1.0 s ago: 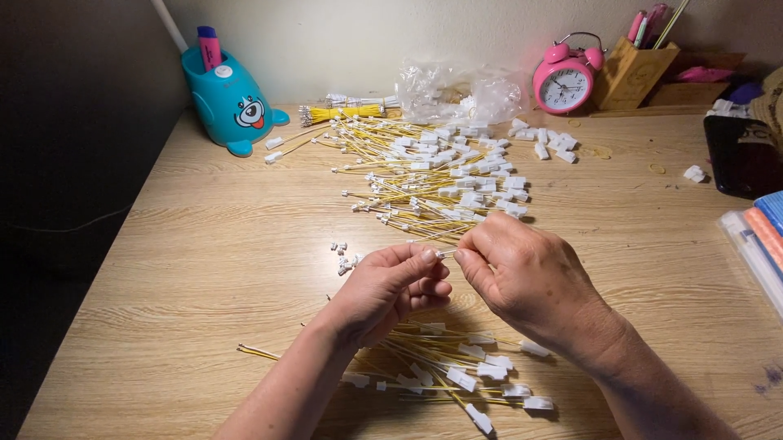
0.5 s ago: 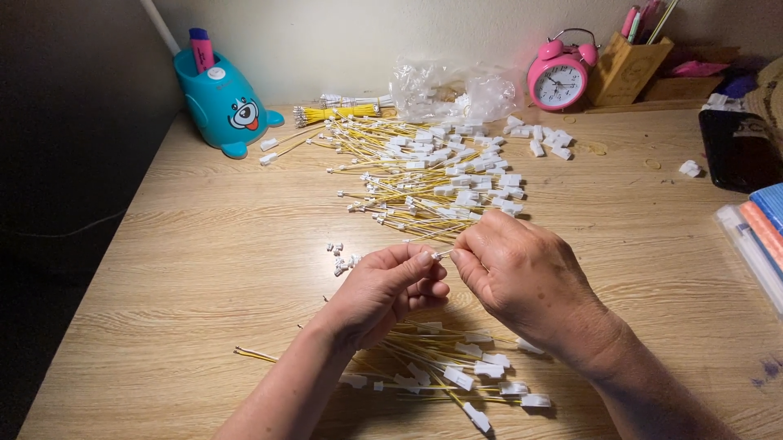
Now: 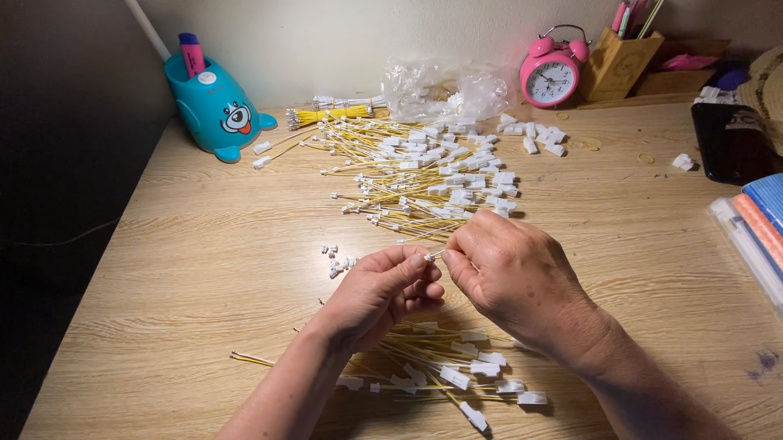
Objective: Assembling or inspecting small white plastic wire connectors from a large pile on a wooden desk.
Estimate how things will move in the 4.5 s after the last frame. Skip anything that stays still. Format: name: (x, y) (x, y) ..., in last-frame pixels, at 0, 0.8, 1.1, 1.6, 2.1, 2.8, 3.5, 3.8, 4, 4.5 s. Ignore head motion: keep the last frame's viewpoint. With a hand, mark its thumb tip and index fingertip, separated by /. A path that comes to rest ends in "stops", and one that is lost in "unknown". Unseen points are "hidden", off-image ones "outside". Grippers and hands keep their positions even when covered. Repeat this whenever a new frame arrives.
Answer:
left hand: (424, 258)/(430, 266) (421, 259)/(430, 268) (423, 259)/(432, 266) (423, 261)/(429, 265) (423, 261)/(428, 267) (422, 257)/(428, 262) (420, 246)/(427, 260) (421, 248)/(426, 260) (422, 247)/(427, 259) (412, 245)/(418, 254)
right hand: (446, 253)/(458, 258) (446, 252)/(459, 261) (445, 254)/(458, 259) (447, 252)/(461, 258) (446, 253)/(458, 260) (447, 254)/(458, 261) (446, 252)/(455, 263) (443, 252)/(449, 261) (439, 252)/(445, 260) (431, 251)/(431, 255)

